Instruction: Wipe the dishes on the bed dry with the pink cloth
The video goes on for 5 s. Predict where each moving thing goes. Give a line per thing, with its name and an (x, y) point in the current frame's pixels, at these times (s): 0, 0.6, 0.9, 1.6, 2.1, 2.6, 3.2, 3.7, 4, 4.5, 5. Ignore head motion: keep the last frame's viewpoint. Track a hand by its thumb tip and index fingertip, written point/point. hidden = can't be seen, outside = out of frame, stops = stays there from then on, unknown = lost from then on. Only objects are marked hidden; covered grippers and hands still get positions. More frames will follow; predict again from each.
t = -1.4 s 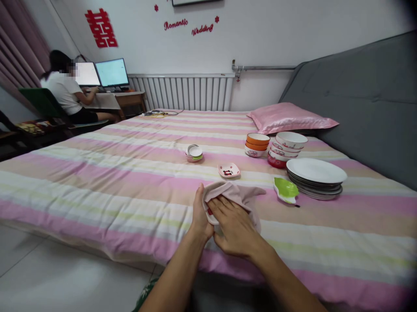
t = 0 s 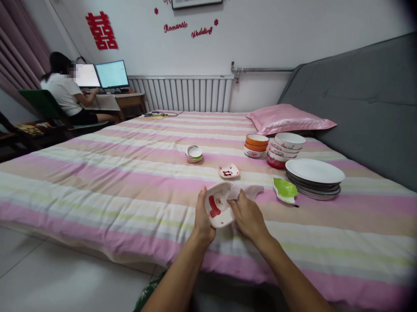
white square bowl with red cartoon print: (220, 205) (223, 224) (221, 212) (230, 194) (233, 208) (223, 190) (227, 192) (233, 196) (237, 198) (231, 196) (235, 203)
pink cloth: (245, 192) (241, 194) (248, 192) (243, 214) (253, 193) (246, 215) (245, 214) (248, 223) (250, 224) (247, 219) (245, 190)
left hand: (206, 186)/(220, 187) (220, 192)/(232, 202) (208, 183)/(223, 194) (228, 211)/(229, 194) (226, 217)/(235, 203) (224, 204)/(226, 197) (224, 205)/(226, 199) (230, 208)/(233, 199) (232, 211)/(236, 204) (227, 209)/(229, 204) (227, 211)/(231, 206)
right hand: (233, 199)/(233, 198) (234, 207)/(228, 203) (235, 200)/(231, 198) (238, 192)/(239, 189) (240, 197)/(240, 197) (237, 193)/(233, 186) (241, 191)/(237, 193) (245, 188)/(244, 186) (246, 187)/(247, 188) (243, 188)/(246, 176) (247, 186)/(250, 176)

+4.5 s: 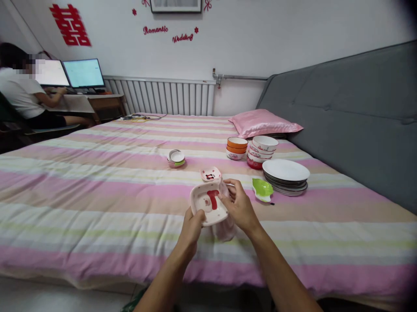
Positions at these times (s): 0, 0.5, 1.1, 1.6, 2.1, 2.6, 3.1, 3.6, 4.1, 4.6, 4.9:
white square bowl with red cartoon print: (209, 203) (214, 210) (211, 204) (204, 204) (213, 228) (212, 232) (203, 207) (201, 204) (208, 207) (212, 233) (212, 210)
pink cloth: (225, 225) (222, 195) (226, 228) (229, 207) (218, 204) (208, 201) (222, 205) (216, 198) (223, 218) (216, 199) (227, 212)
left hand: (205, 216)/(208, 211) (205, 219)/(210, 213) (203, 212)/(206, 210) (198, 214)/(201, 209) (202, 225)/(209, 223) (201, 225)/(208, 223) (194, 214)/(197, 213) (194, 211)/(199, 208) (202, 216)/(208, 210) (202, 226)/(211, 225) (211, 206)/(216, 208)
right hand: (220, 194)/(223, 182) (224, 192)/(227, 182) (223, 193)/(220, 199) (240, 183)/(235, 187) unknown

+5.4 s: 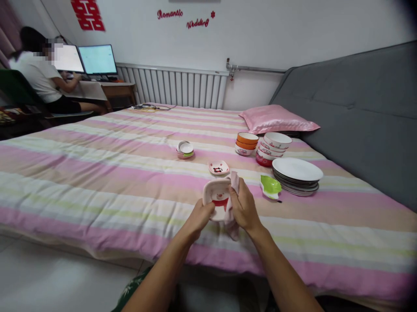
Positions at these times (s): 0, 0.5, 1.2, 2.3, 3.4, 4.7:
white square bowl with red cartoon print: (218, 199) (210, 195) (210, 195) (202, 184) (214, 190) (219, 189)
pink cloth: (232, 206) (220, 185) (222, 189) (221, 195) (231, 192) (230, 213)
left hand: (215, 208)/(220, 205) (205, 198)/(207, 190) (203, 196)/(206, 188) (209, 194)/(212, 189) (211, 194)/(210, 189) (213, 185)/(214, 183)
right hand: (231, 186)/(228, 186) (221, 196)/(217, 179) (225, 189)/(217, 182) (213, 192)/(210, 185) (229, 185)/(227, 177) (234, 185)/(230, 183)

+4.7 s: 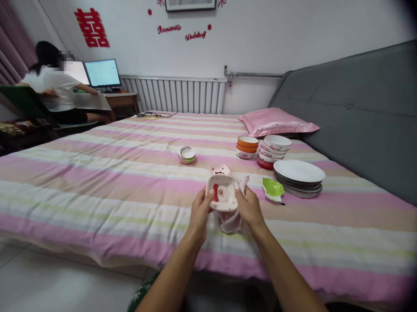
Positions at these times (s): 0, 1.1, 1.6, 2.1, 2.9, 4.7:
white square bowl with red cartoon print: (222, 193) (205, 191) (211, 191) (217, 191) (214, 200) (203, 202)
pink cloth: (233, 217) (222, 196) (214, 198) (230, 184) (240, 201) (223, 197)
left hand: (216, 189)/(217, 187) (208, 201)/(209, 194) unknown
right hand: (236, 189)/(232, 186) (205, 207)/(209, 192) (192, 225)/(197, 199) (220, 201)/(227, 180) (251, 180)/(242, 177) (218, 195)/(212, 186)

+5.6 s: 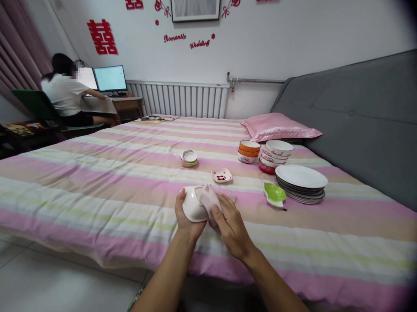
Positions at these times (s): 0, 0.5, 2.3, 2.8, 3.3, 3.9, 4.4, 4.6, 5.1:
white square bowl with red cartoon print: (196, 205) (199, 206) (211, 204) (213, 205) (229, 216) (224, 210) (218, 209) (219, 210) (223, 211)
pink cloth: (212, 201) (213, 208) hidden (218, 193) (226, 189) (224, 188) (227, 194) (228, 198) (236, 196)
left hand: (186, 189)/(200, 187) (193, 192)/(204, 190) (219, 203)/(204, 181) (226, 213)/(208, 180) (244, 235)/(226, 189) (238, 226)/(213, 179) (231, 223)/(210, 177) (231, 224)/(213, 179) (234, 227)/(218, 181)

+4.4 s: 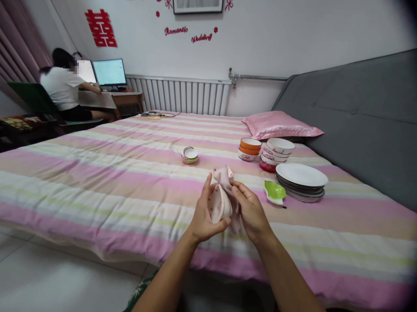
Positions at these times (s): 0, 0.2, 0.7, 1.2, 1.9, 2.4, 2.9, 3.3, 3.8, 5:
white square bowl with red cartoon print: (220, 205) (221, 205) (225, 207) (213, 205) (210, 206) (211, 206) (213, 209) (210, 206) (202, 201) (193, 199)
pink cloth: (229, 190) (230, 194) (238, 192) (239, 205) (219, 191) (228, 192) (224, 188) (223, 225) (221, 221) (227, 205)
left hand: (232, 219)/(211, 174) (232, 220)/(215, 175) (235, 223)/(220, 177) (217, 206)/(210, 175) (215, 203)/(215, 180) (212, 200)/(220, 189) (209, 195)/(217, 193) (199, 191)/(210, 188) (189, 188)/(206, 178) (178, 189)/(197, 181)
right hand: (232, 185)/(227, 180) (238, 182)/(230, 177) (241, 187)/(239, 183) (259, 180)/(261, 186) (217, 204)/(214, 205) (224, 196)/(217, 189) (222, 196)/(213, 189) (225, 192)/(217, 182) (220, 196)/(215, 180) (212, 213)/(209, 189)

